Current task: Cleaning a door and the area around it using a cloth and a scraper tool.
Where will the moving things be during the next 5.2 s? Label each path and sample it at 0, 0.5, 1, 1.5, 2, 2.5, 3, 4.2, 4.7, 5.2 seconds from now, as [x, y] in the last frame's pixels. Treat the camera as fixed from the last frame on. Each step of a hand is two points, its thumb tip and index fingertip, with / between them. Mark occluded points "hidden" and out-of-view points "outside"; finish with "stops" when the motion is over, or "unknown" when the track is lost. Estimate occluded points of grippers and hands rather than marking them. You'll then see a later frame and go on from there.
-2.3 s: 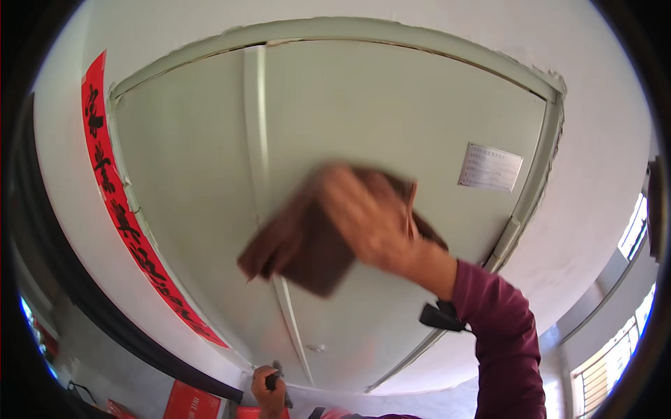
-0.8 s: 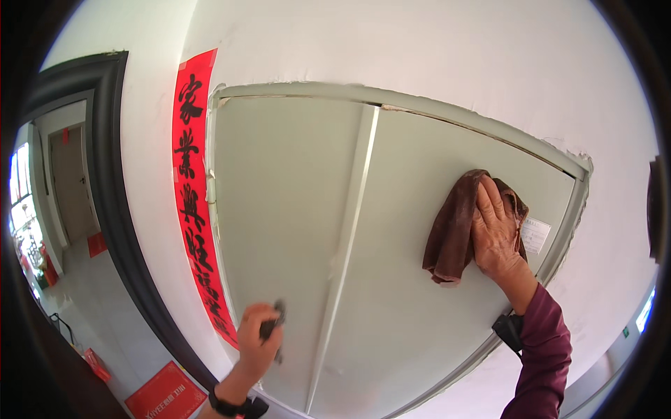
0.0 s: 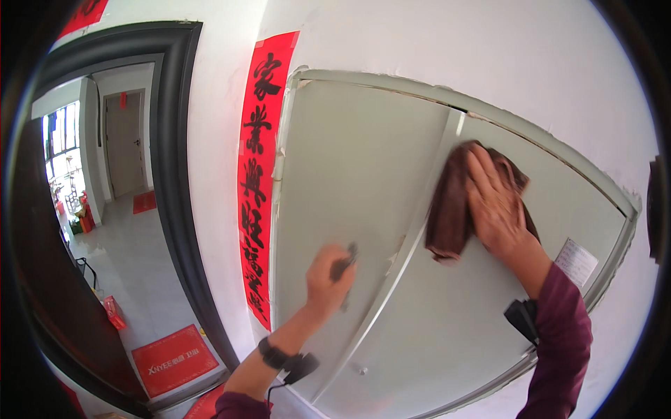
brown cloth: [463, 199] [314, 128] [289, 206] [275, 228] [368, 161] [361, 304] [383, 158] [286, 244] [301, 295] [319, 277]
dark scraper tool: [345, 269] [243, 372] outside outside [256, 401] [254, 405] [258, 403] outside outside [272, 407]
left hand: [348, 267]/[344, 258] [246, 374]/[238, 367] outside outside [258, 401]/[251, 395] [257, 405]/[251, 399] [258, 402]/[253, 398] outside outside [275, 408]/[270, 404]
right hand: [475, 198]/[469, 171] [324, 117]/[317, 101] [302, 207]/[297, 194] [289, 222]/[286, 212] [401, 158]/[379, 133] [371, 293]/[374, 290] [403, 175]/[394, 145] [292, 250]/[283, 240] [303, 292]/[297, 283] [324, 272]/[320, 267]

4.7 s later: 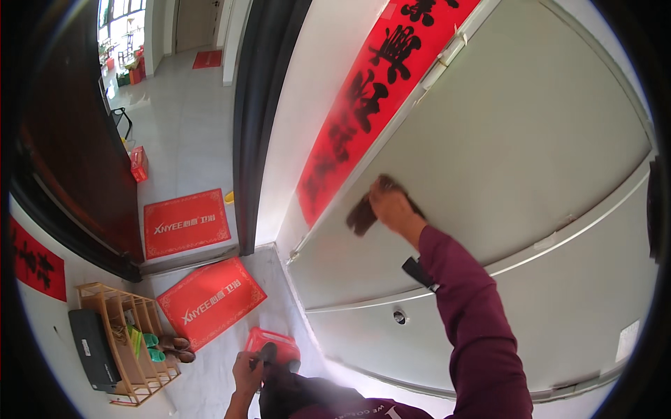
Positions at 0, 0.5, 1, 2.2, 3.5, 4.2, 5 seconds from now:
brown cloth: [373, 205] [419, 197] [478, 257] [472, 272] [464, 279] [462, 284] [461, 286]
dark scraper tool: [259, 359] [284, 324] [365, 191] [380, 159] [353, 186] [362, 191] [355, 200]
left hand: [258, 362]/[253, 357] [287, 326]/[283, 320] [369, 186]/[365, 178] [378, 152]/[379, 146] [349, 189]/[351, 180] [358, 195]/[360, 184] [350, 201]/[351, 191]
right hand: [378, 202]/[374, 190] [428, 194]/[425, 187] [502, 263]/[499, 246] [491, 277]/[488, 259] [489, 281]/[482, 266] [486, 286]/[481, 273] [486, 289]/[479, 276]

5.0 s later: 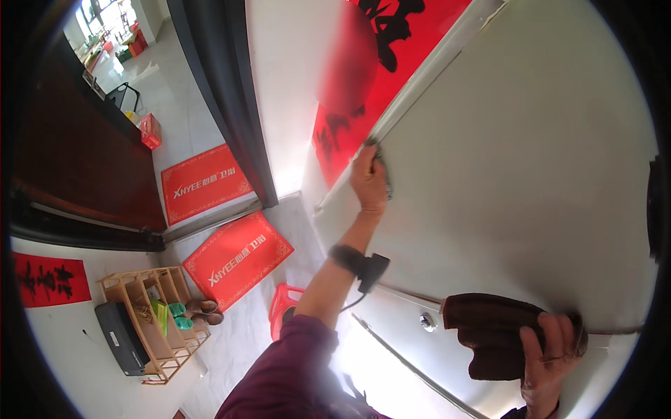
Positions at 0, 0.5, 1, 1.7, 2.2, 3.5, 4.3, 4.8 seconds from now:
brown cloth: [502, 334] [497, 329] [490, 322] [491, 333] [488, 333] [332, 297] [464, 26] [415, 111]
dark scraper tool: [380, 161] [429, 107] [440, 70] [413, 119] [385, 152] hidden [247, 346] [255, 371]
left hand: [372, 162]/[373, 149] [419, 121]/[421, 98] [437, 91]/[434, 63] [409, 129]/[404, 108] [377, 159]/[376, 142] [235, 347]/[234, 347] [242, 338]/[243, 333] [250, 364]/[251, 359]
right hand: [530, 345]/[528, 331] [529, 337]/[524, 322] [522, 335]/[517, 316] [519, 342]/[516, 330] [514, 343]/[512, 331] [328, 307]/[325, 296] [479, 38]/[466, 10] [403, 133]/[404, 125]

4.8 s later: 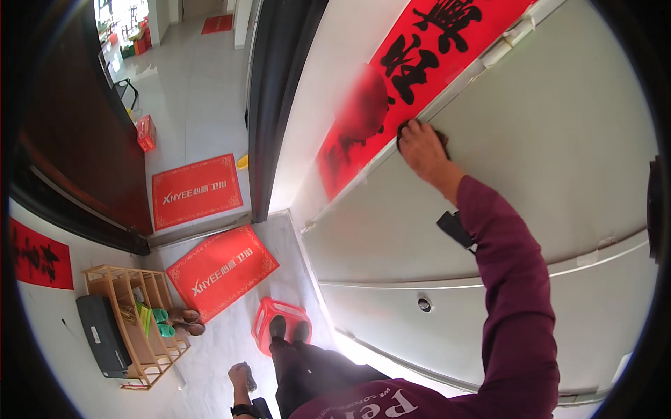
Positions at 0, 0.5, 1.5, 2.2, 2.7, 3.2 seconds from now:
brown cloth: [417, 134] [377, 173] [479, 137] [518, 57] [574, 250] [573, 261]
dark scraper tool: [248, 376] hidden hidden hidden [462, 54] outside
left hand: [244, 369]/[245, 365] [247, 400]/[245, 401] [234, 332]/[231, 327] [247, 290]/[248, 284] [464, 49]/[458, 37] unknown
right hand: [408, 150]/[408, 144] [360, 186]/[360, 180] [479, 135]/[476, 128] [530, 70]/[527, 67] [581, 261]/[588, 246] [578, 273]/[585, 265]

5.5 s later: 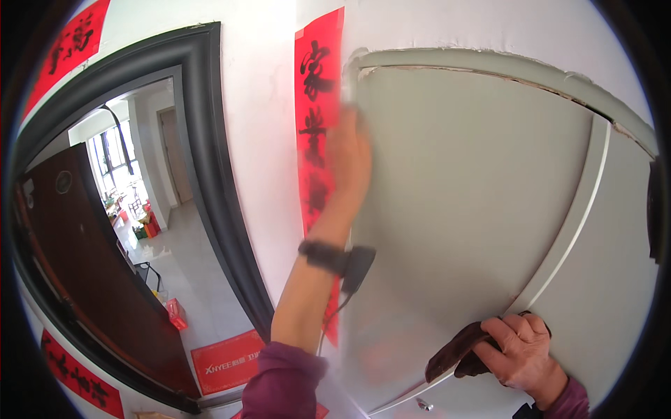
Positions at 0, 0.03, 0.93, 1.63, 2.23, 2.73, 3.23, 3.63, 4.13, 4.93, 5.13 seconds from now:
brown cloth: [469, 349] [469, 349] [469, 352] [464, 350] [461, 351] [467, 354] [390, 368] [346, 227] [360, 105] [375, 118] [389, 161]
dark scraper tool: [356, 120] [357, 133] [352, 129] [353, 160] [348, 144] [360, 154] [333, 354] hidden hidden hidden hidden
left hand: [355, 121]/[352, 100] [354, 130]/[351, 109] [358, 142]/[357, 134] [345, 160]/[347, 150] [357, 151]/[359, 148] [361, 157]/[361, 157] [335, 350]/[334, 340] outside outside outside outside
right hand: [490, 356]/[484, 350] [489, 355]/[483, 349] [498, 354]/[488, 340] [479, 358]/[475, 351] [490, 355]/[489, 339] [490, 355]/[484, 341] [410, 357]/[402, 342] [363, 192]/[350, 183] [362, 112]/[357, 98] [363, 128]/[360, 124] [366, 160]/[364, 159]

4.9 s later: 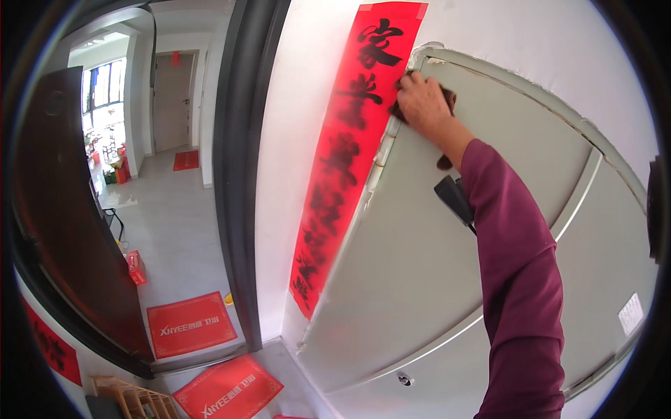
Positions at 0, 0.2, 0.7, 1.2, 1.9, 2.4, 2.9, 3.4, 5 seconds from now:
brown cloth: [425, 103] [425, 141] [426, 147] [410, 143] [413, 148] [423, 125] [414, 134] [418, 115] [551, 300]
right hand: [412, 107]/[409, 104] [407, 135]/[403, 134] [415, 129]/[410, 129] [401, 133]/[399, 133] [408, 133]/[407, 133] [414, 120]/[409, 119] [409, 119]/[407, 114] [417, 106]/[414, 101] [542, 281]/[538, 257]

